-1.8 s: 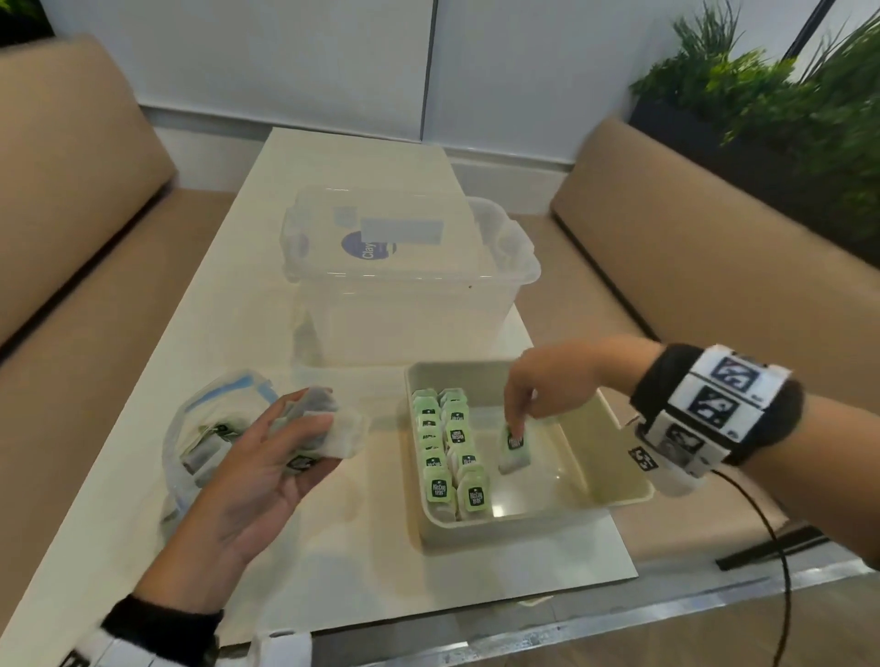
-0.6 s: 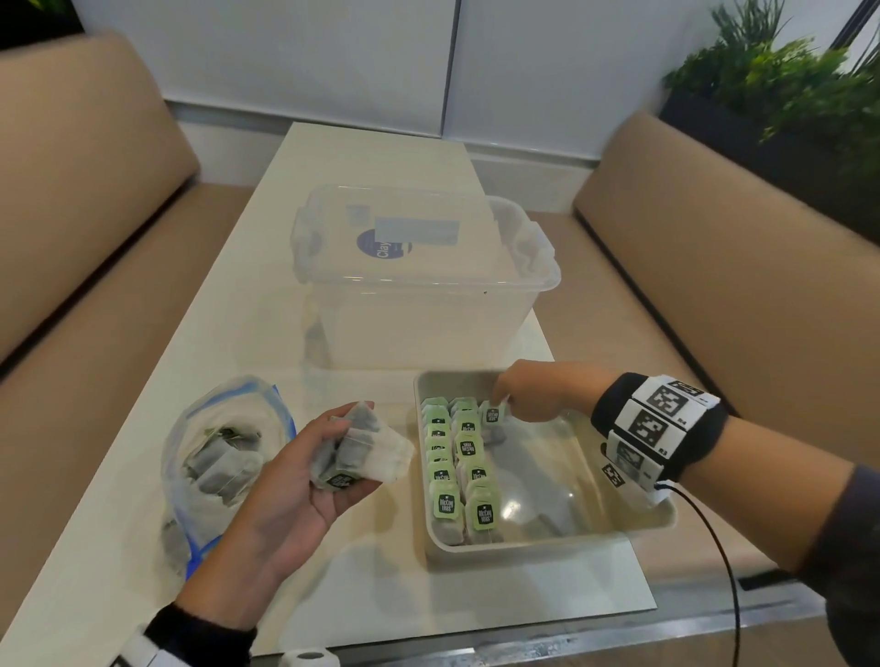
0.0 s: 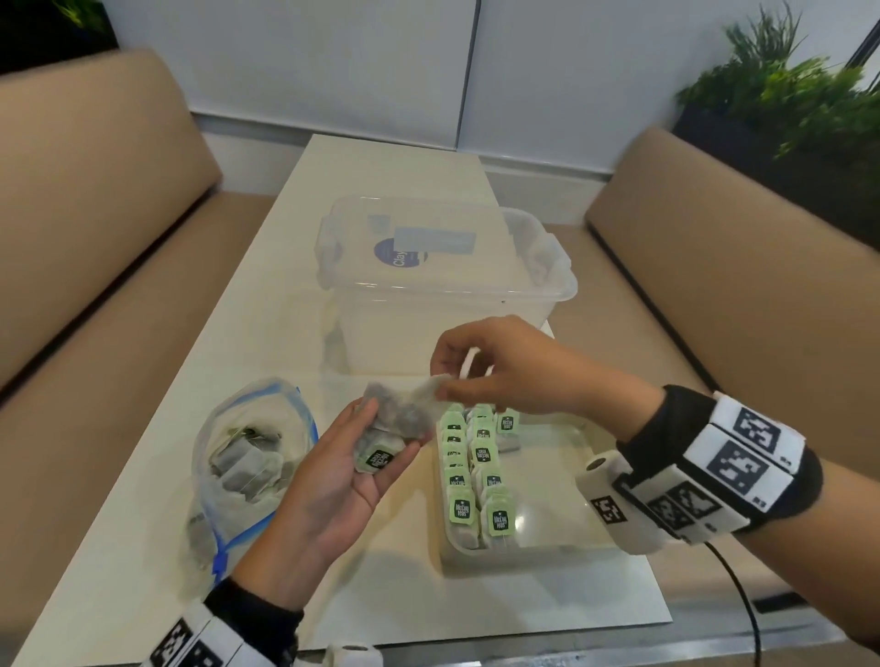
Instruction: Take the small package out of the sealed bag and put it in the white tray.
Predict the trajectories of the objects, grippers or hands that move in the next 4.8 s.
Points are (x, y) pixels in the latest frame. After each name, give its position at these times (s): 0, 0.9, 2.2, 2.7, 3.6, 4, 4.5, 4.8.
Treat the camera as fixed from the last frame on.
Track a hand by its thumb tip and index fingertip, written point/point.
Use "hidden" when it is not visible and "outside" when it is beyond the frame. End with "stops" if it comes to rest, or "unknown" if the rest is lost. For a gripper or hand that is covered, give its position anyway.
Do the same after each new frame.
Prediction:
bunch of green-tagged tea bags: (390, 426) (417, 453) (374, 434) (386, 433) (391, 428) (387, 423) (366, 396) (368, 412)
green-tagged tea bag: (428, 396) (425, 400) (508, 435) stops
green-tagged tea bag: hidden hidden hidden (417, 408) (427, 387) (414, 382) (422, 359) (442, 359)
left hand: (378, 398)/(396, 397) (429, 433)/(440, 416) (368, 409)/(392, 407) (378, 389)/(410, 394) (425, 419)/(431, 403) (421, 409)/(426, 392) (408, 392)/(404, 367) (407, 410)/(404, 379)
right hand: (434, 394)/(437, 385) (436, 398)/(431, 387) (544, 412)/(512, 420) (427, 408)/(431, 400) (436, 367)/(413, 363) (428, 355)/(408, 363) (456, 343)/(447, 342) (470, 344)/(450, 346)

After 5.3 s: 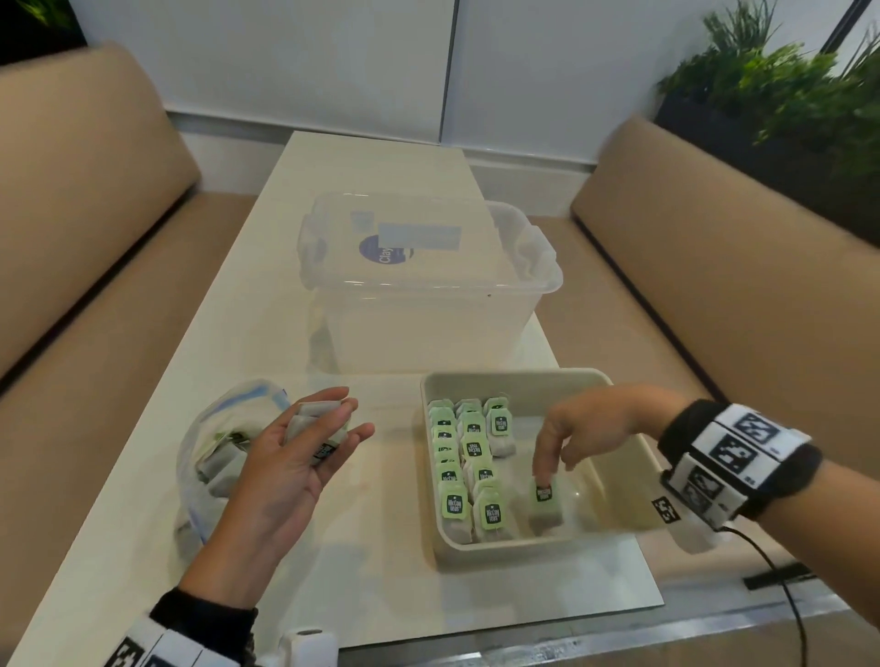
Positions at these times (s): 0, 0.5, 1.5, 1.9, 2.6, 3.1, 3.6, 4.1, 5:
bunch of green-tagged tea bags: (319, 429) (336, 435) (379, 411) (411, 435) hidden hidden hidden hidden hidden
green-tagged tea bag: (545, 501) (505, 447) (503, 455) (503, 455) (503, 455) (503, 455) hidden hidden hidden
green-tagged tea bag: hidden hidden (385, 434) (433, 400) (423, 406) (538, 445) (508, 462) stops
green-tagged tea bag: hidden hidden hidden hidden hidden (368, 436) (357, 431) (391, 417) (428, 437)
left hand: (349, 417)/(345, 391) (347, 410)/(360, 396) (369, 387)/(399, 370) (412, 392)/(441, 397) (441, 427)/(455, 409) (372, 427)/(392, 408) (362, 420)/(384, 405) (378, 402)/(409, 387) (409, 422)/(410, 398)
right hand: (566, 462)/(537, 484) (541, 427)/(506, 434) (390, 432)/(404, 417) (422, 377)/(406, 380) (420, 372)/(413, 377) (553, 424)/(533, 451) (528, 432)/(504, 448) (454, 389)/(439, 371) (430, 373)/(414, 373)

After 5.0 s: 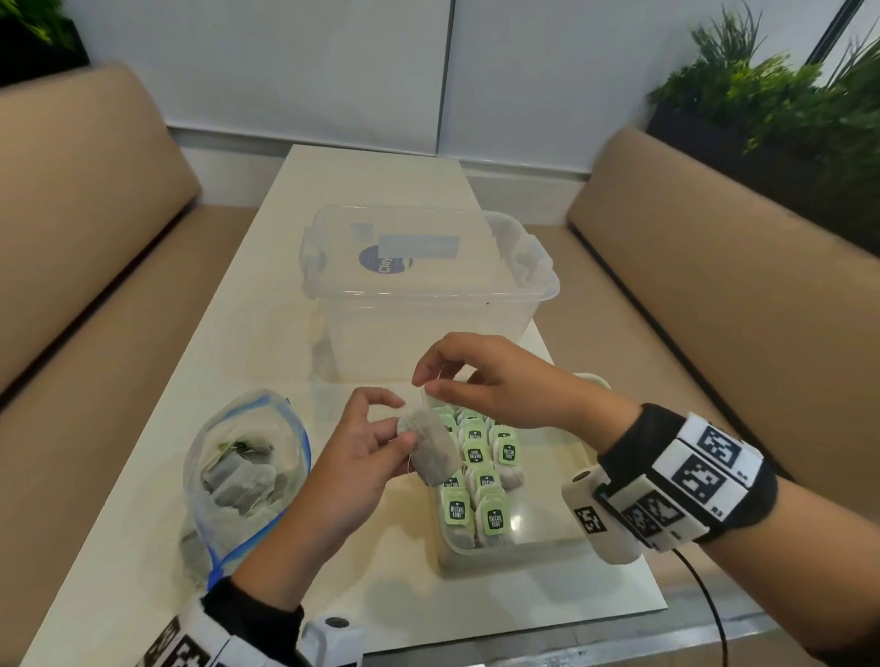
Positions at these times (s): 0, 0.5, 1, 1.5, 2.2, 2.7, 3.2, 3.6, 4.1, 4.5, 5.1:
clear zip bag with blue seal: (243, 477) (243, 477) (243, 477) (243, 477) (243, 477) (243, 477) (203, 516) (210, 505) (229, 507) (241, 507) (247, 488)
green-tagged tea bag: (430, 443) (412, 436) (430, 410) (459, 419) (519, 481) (512, 473) stops
bunch of green-tagged tea bags: hidden hidden hidden hidden hidden hidden hidden hidden hidden (233, 467) (290, 416)
left hand: (412, 429)/(412, 405) (422, 418)/(431, 390) (479, 451)/(468, 414) (487, 449)/(489, 434) (346, 475)/(353, 417) (335, 470)/(330, 443) (270, 587)/(157, 499) (285, 564)/(194, 483) (258, 562)/(206, 488) (245, 558)/(198, 494) (158, 565)/(68, 442)
right hand: (432, 379)/(416, 380) (416, 407)/(402, 400) (433, 393)/(419, 370) (453, 386)/(431, 400) (550, 448)/(519, 471) (536, 436)/(504, 443) (233, 486)/(248, 466) unknown

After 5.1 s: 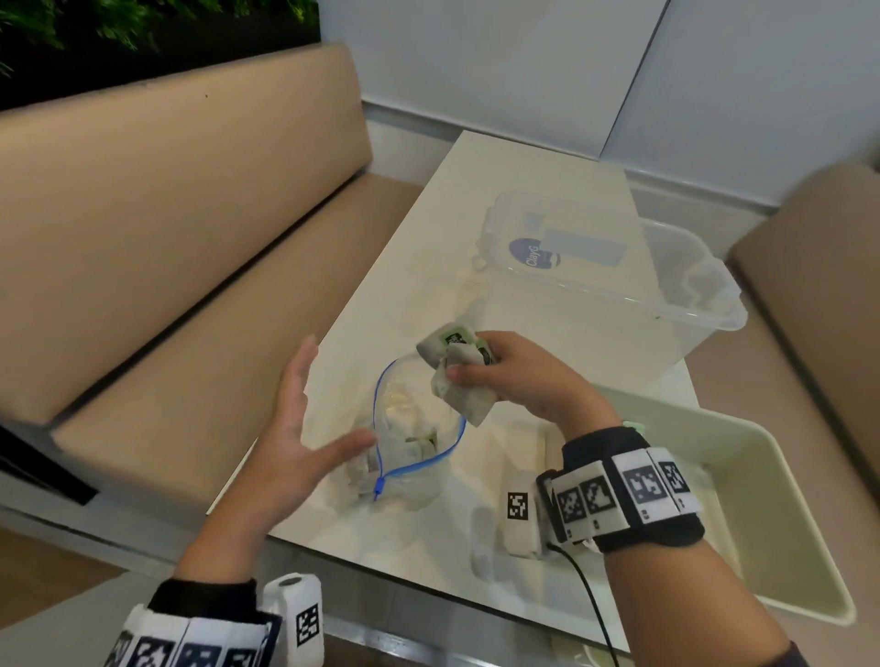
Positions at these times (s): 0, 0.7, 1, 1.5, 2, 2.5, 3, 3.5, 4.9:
bunch of green-tagged tea bags: (459, 369) (532, 388) (536, 401) (517, 403) (528, 418) (525, 415) (554, 461) (586, 470) (511, 432)
green-tagged tea bag: hidden hidden hidden hidden hidden (564, 425) (601, 405) (616, 405) (674, 525)
left hand: (375, 449)/(315, 335) (517, 350)/(555, 357) (521, 361)/(564, 369) (502, 364)/(538, 371) (507, 367)/(554, 372) (536, 392)/(551, 392) (574, 459)/(581, 424) (623, 448)/(630, 425) (544, 433)/(532, 410)
right hand: (445, 372)/(446, 369) (515, 380)/(520, 375) (513, 377)/(543, 387) (508, 411)/(522, 384) (521, 404)/(523, 397) (582, 425)/(582, 417) (608, 401)/(593, 372) (589, 372)/(580, 358) (706, 502)/(672, 510)

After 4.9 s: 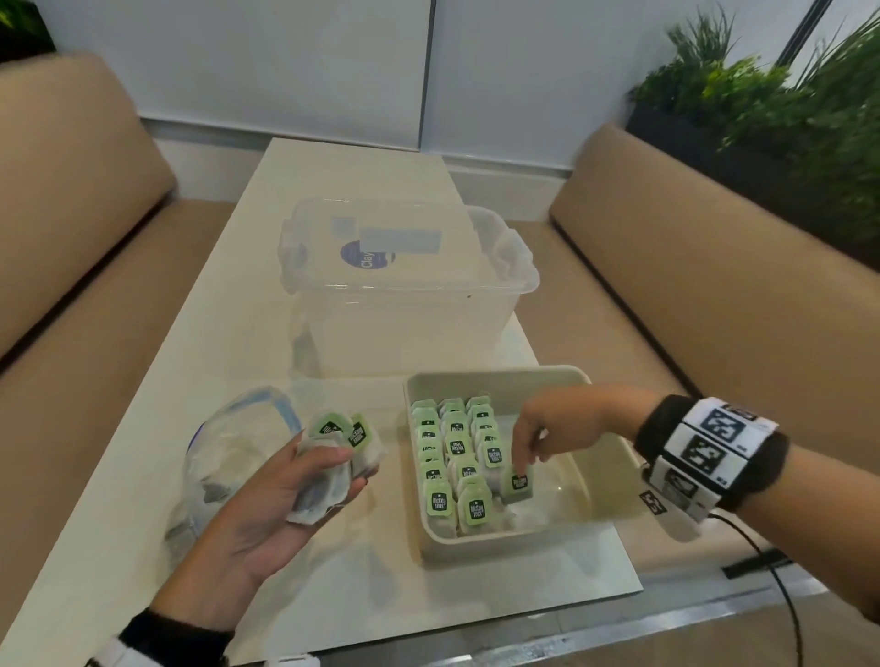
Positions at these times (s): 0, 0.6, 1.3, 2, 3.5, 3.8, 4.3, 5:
bunch of green-tagged tea bags: (334, 461) (347, 457) (371, 451) (382, 444) (361, 432) (360, 434) (312, 440) (319, 439)
green-tagged tea bag: (516, 485) (499, 479) (498, 495) (498, 495) (498, 495) (498, 495) (498, 495) hidden
green-tagged tea bag: hidden hidden hidden (395, 400) (394, 392) (406, 389) (529, 502) (503, 497)
left hand: (362, 453)/(359, 427) (344, 418)/(373, 420) (346, 396)/(388, 400) (368, 399)/(407, 395) (385, 428)/(379, 387) (389, 442)/(382, 396) (327, 449)/(327, 408) (332, 446)/(332, 416)
right hand: (537, 453)/(515, 470) (527, 444)/(496, 458) (367, 496)/(377, 479) (396, 366)/(396, 383) (397, 372)/(388, 363) (428, 371)/(407, 355) (538, 465)/(520, 497) (534, 438)/(499, 455)

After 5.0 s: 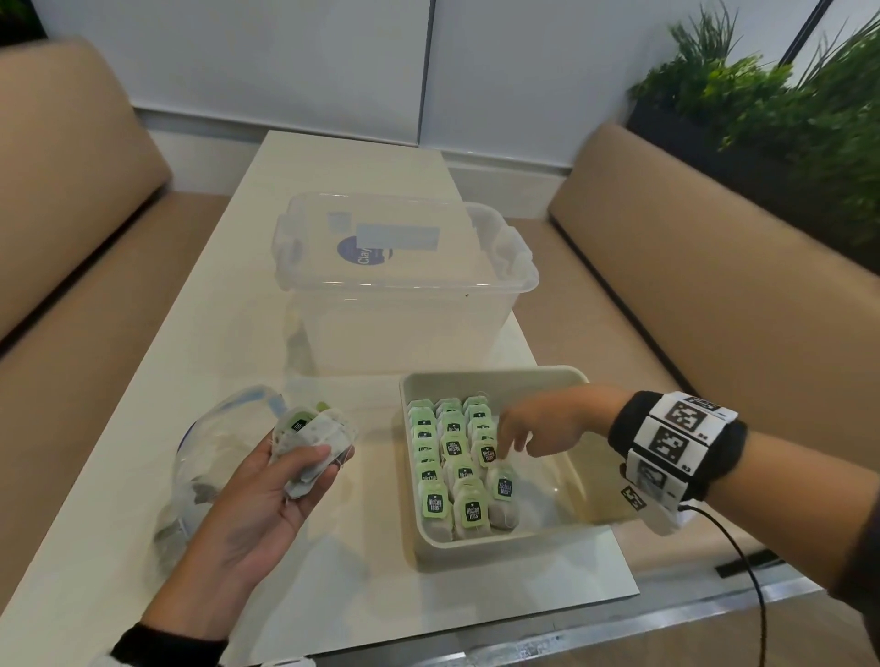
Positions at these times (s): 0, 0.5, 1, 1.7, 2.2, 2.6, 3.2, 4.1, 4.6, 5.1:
bunch of green-tagged tea bags: (312, 440) (308, 441) (327, 422) (342, 438) (375, 451) (384, 451) (290, 441) (320, 424) (345, 412) (330, 413)
green-tagged tea bag: hidden hidden hidden (358, 406) (365, 397) (365, 405) (510, 454) (496, 501) stops
left hand: (326, 447)/(326, 416) (322, 443)/(323, 414) (313, 408)/(358, 390) (329, 386)/(372, 392) (381, 425)/(401, 404) (381, 418)/(398, 409) (293, 435)/(314, 402) (293, 402)/(343, 386) (322, 381)/(357, 383) (337, 380)/(365, 361)
right hand: (531, 439)/(496, 457) (559, 468)/(512, 470) (480, 415)/(464, 402) (373, 386)/(360, 385) (353, 367)/(337, 355) (346, 366)/(326, 374) (508, 439)/(503, 449) (515, 457)/(482, 468) (330, 448)/(327, 406) (339, 396)/(343, 387)

